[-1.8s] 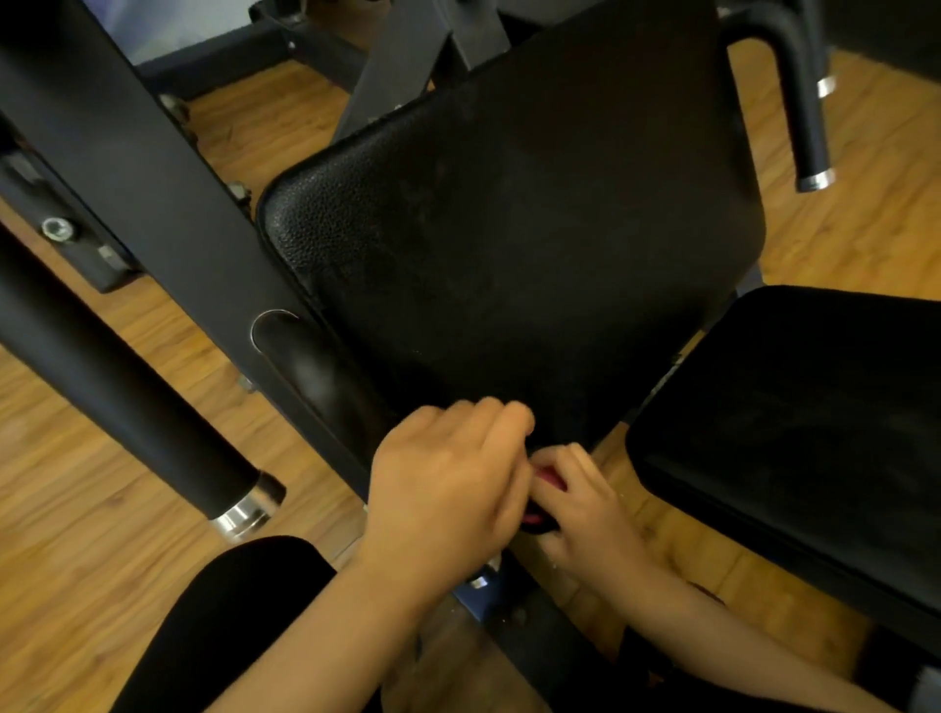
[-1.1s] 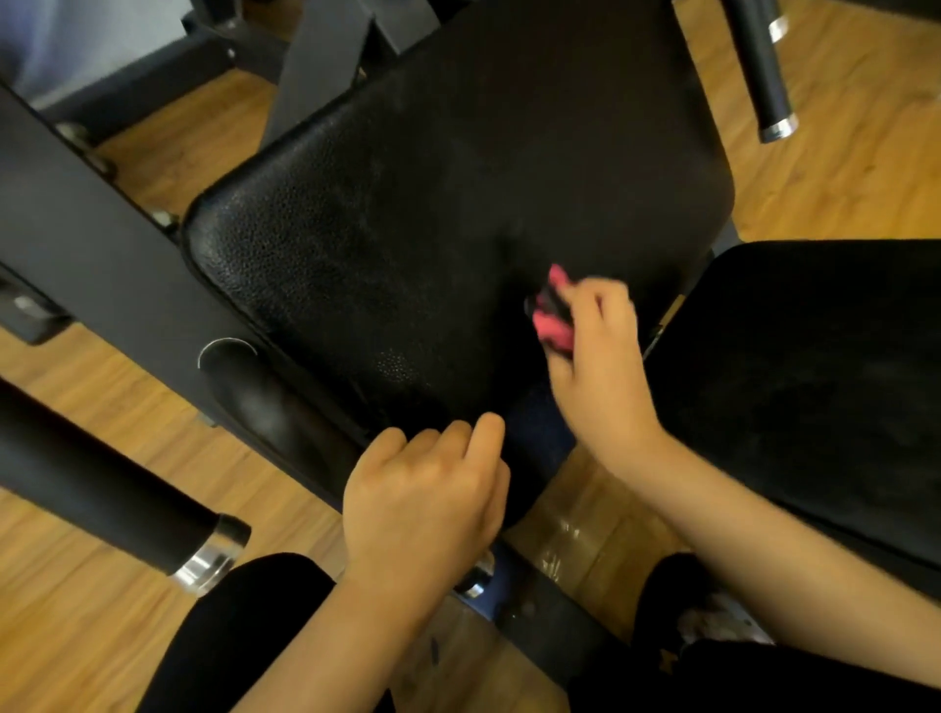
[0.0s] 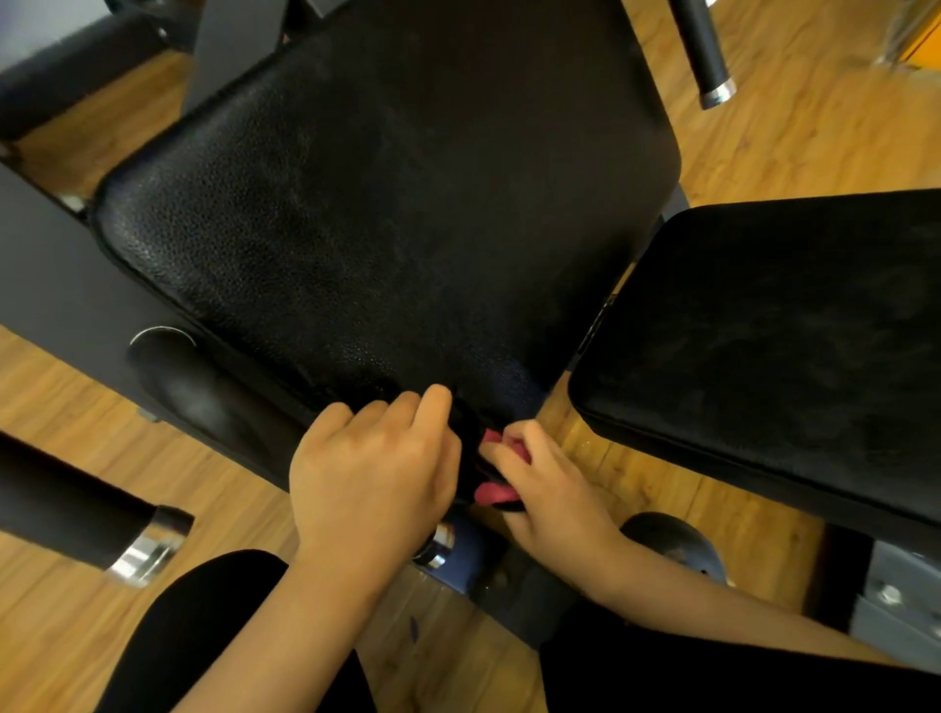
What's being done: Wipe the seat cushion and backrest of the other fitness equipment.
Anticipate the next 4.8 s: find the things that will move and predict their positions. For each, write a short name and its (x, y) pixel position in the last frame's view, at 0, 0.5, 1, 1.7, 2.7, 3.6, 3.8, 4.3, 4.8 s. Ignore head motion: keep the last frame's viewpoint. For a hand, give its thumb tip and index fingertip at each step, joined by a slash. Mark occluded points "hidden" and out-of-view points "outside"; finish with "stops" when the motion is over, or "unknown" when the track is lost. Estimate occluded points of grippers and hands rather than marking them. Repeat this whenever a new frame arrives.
pink and dark gray towel: (500, 470) (479, 499) (466, 327) (454, 146) (367, 240) (418, 41) outside hidden hidden
left hand: (419, 404)/(410, 432) (418, 406)/(411, 431) (422, 413)/(415, 432) (427, 421)/(419, 435) (444, 395)/(426, 331) (420, 22)/(427, 28) outside unknown
right hand: (494, 509)/(476, 450) (475, 516)/(444, 498) (481, 371)/(444, 311) (474, 184)/(448, 117) (369, 268)/(330, 221) (393, 106)/(378, 10) outside unknown

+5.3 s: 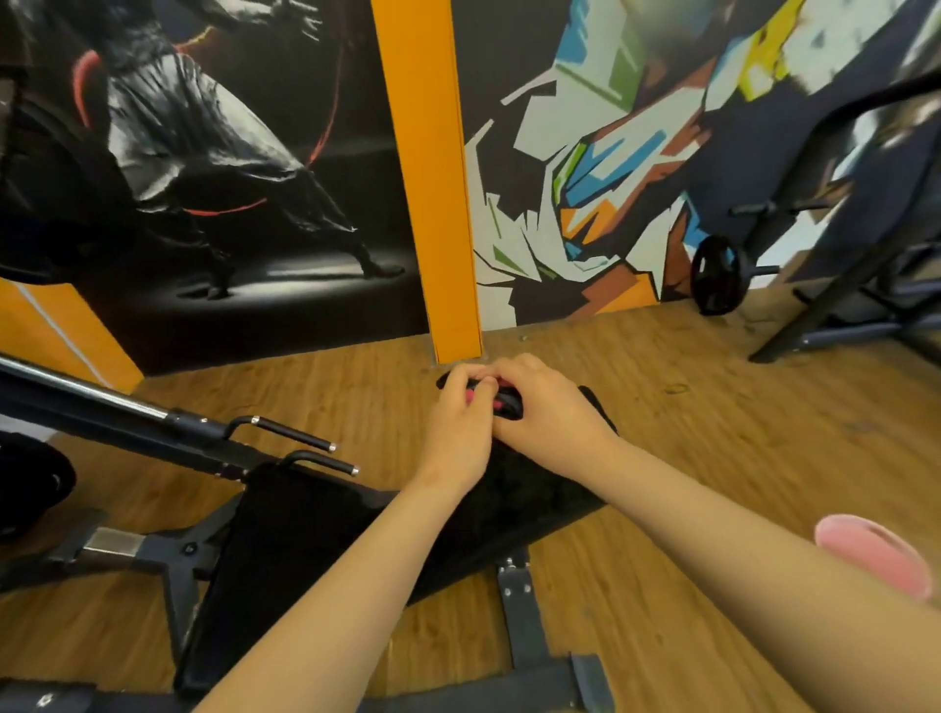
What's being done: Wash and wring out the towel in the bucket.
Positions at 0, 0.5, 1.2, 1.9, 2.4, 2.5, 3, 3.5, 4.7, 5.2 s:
pink and dark gray towel: (497, 398) outside outside outside outside outside outside outside (846, 569) (849, 591)
left hand: (487, 376)/(502, 375) outside outside outside outside outside outside outside (841, 552)/(830, 547) (848, 576)/(826, 571)
right hand: (481, 416)/(470, 381) (939, 479)/(925, 443) outside outside outside outside outside outside (845, 558)/(827, 551) (846, 576)/(831, 570)

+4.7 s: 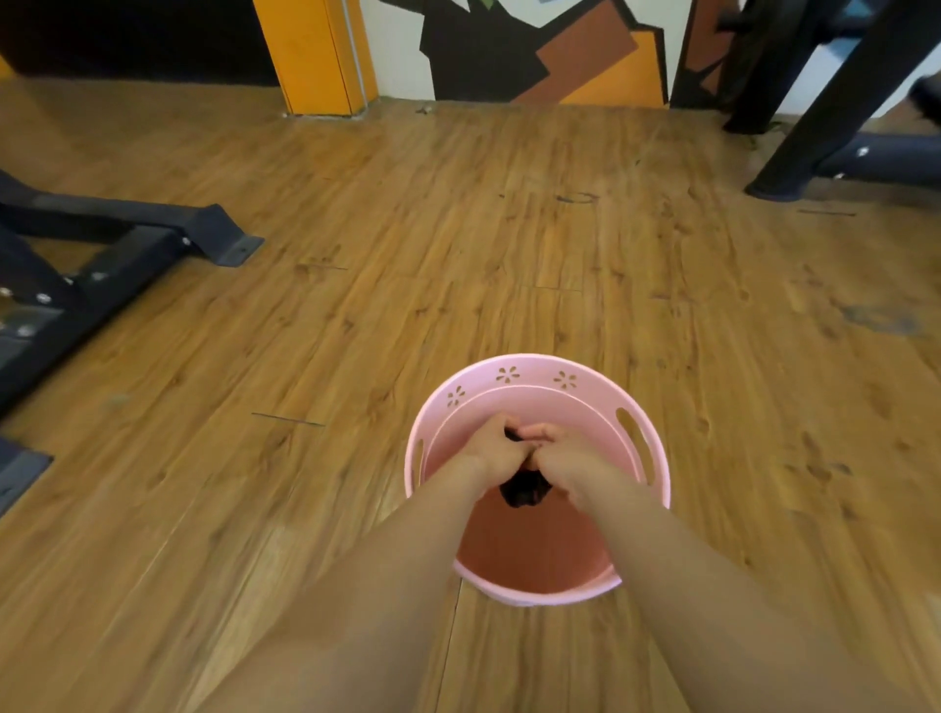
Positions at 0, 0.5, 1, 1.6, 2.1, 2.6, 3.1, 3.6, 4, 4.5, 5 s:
pink and dark gray towel: (523, 479) (523, 527) (518, 528) (531, 523) (528, 531) (544, 530) (536, 519) (541, 529) (537, 509) (537, 504) (540, 495)
left hand: (530, 441)/(526, 429) (531, 498)/(514, 480) (501, 521)/(505, 498) (504, 478)/(497, 492) (522, 494)/(504, 488) (531, 473)/(527, 493) (516, 474)/(504, 475) (516, 459)/(530, 484) (519, 474)/(510, 479) (516, 448)/(528, 449) (526, 475)/(521, 453)
right hand: (534, 457)/(515, 433) (530, 498)/(529, 482) (534, 532)/(535, 528) (543, 502)/(540, 505) (521, 502)/(531, 490) (559, 476)/(539, 487) (535, 478)/(535, 469) (549, 467)/(529, 477) (528, 487)/(535, 468) (532, 452)/(514, 459) (552, 463)/(550, 451)

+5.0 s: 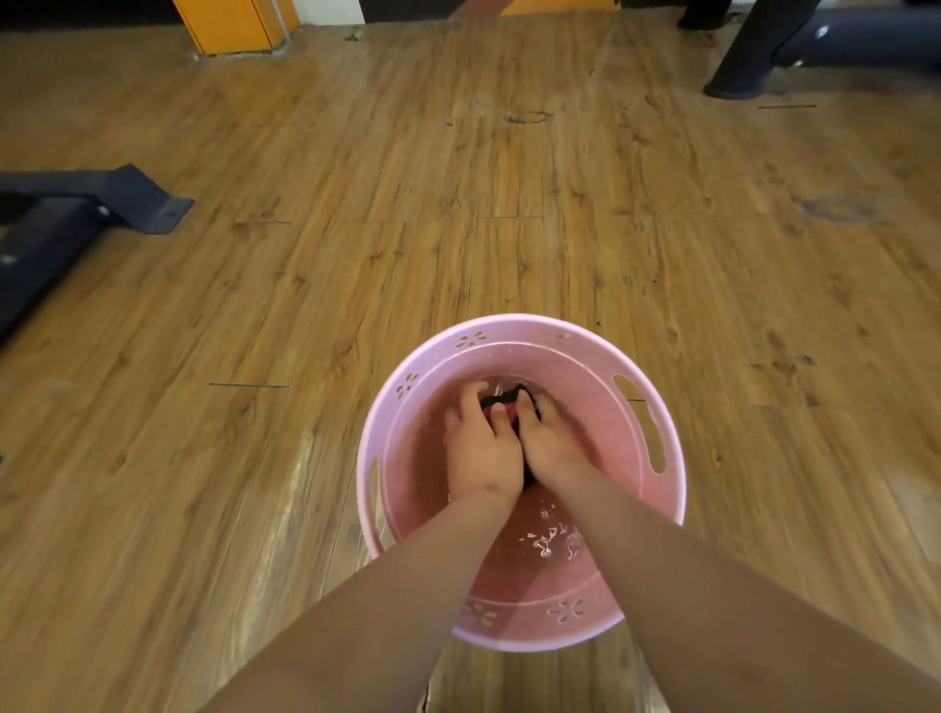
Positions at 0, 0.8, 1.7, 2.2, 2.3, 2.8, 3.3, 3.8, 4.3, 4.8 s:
pink and dark gray towel: (512, 423) (517, 442) (504, 420) (499, 413) (496, 409) (500, 390) (504, 361) (519, 372) (517, 343) (484, 342)
left hand: (494, 405)/(487, 384) (490, 378)/(521, 392) (472, 353)/(498, 365) (474, 345)/(502, 370) (468, 344)/(493, 370) (478, 322)/(489, 348) (466, 275)/(503, 304) (487, 272)/(532, 308) (489, 250)/(514, 291) (458, 265)/(502, 309)
right hand: (521, 390)/(518, 380) (512, 374)/(506, 406) (492, 349)/(479, 381) (494, 345)/(472, 374) (481, 352)/(470, 376) (482, 325)/(468, 341) (483, 271)/(467, 318) (520, 273)/(482, 324) (517, 259)/(512, 311) (479, 287)/(480, 326)

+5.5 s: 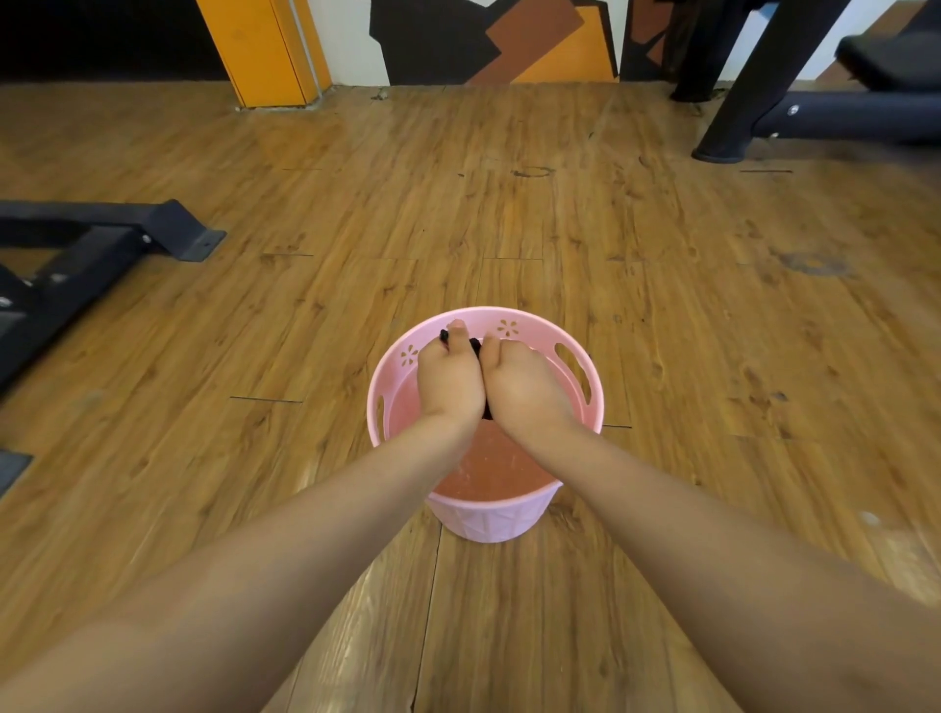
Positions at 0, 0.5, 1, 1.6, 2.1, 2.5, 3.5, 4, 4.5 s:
pink and dark gray towel: (482, 375) (483, 369) (485, 376) (485, 369) (489, 331) (490, 262) (489, 209) (497, 201) (496, 223)
left hand: (453, 327)/(485, 350) (479, 301)/(498, 337) (467, 315)/(494, 351) (459, 306)/(492, 344) (472, 242)/(495, 295) (421, 154)/(465, 205) (431, 94)/(484, 142) (458, 184)/(457, 151) (441, 165)/(429, 176)
right hand: (494, 336)/(482, 385) (496, 327)/(490, 346) (489, 322)/(488, 379) (490, 321)/(491, 379) (491, 279)/(489, 334) (513, 195)/(519, 264) (503, 146)/(523, 157) (541, 158)/(513, 185) (582, 149)/(550, 181)

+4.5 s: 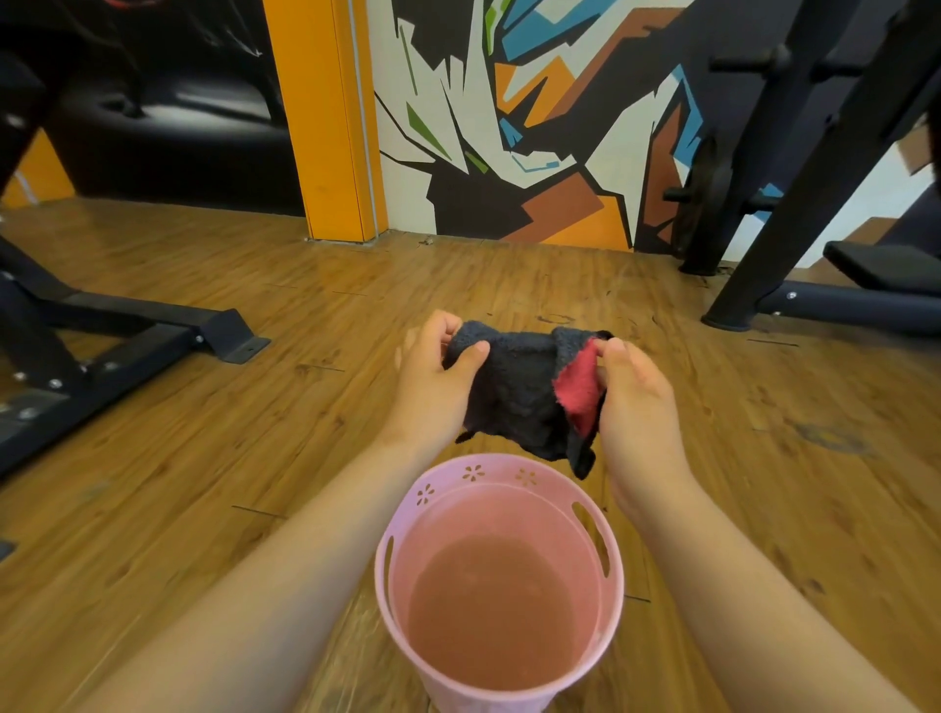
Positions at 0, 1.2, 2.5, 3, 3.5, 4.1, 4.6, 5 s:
pink and dark gray towel: (529, 391) (483, 390) (515, 394) (521, 389) (503, 391) (505, 407) (482, 403) (483, 442)
left hand: (486, 336)/(475, 345) (413, 346)/(404, 329) (414, 360)/(416, 344) (411, 352)/(438, 329) (406, 337)/(417, 307) (420, 371)/(438, 317) (442, 339)/(487, 296) (451, 331)/(477, 277)
right hand: (610, 340)/(581, 364) (583, 428)/(561, 424) (624, 395)/(608, 372) (632, 407)/(613, 384) (621, 388)/(602, 358) (587, 429)/(580, 375) (554, 383)/(563, 400) (500, 420)/(477, 372)

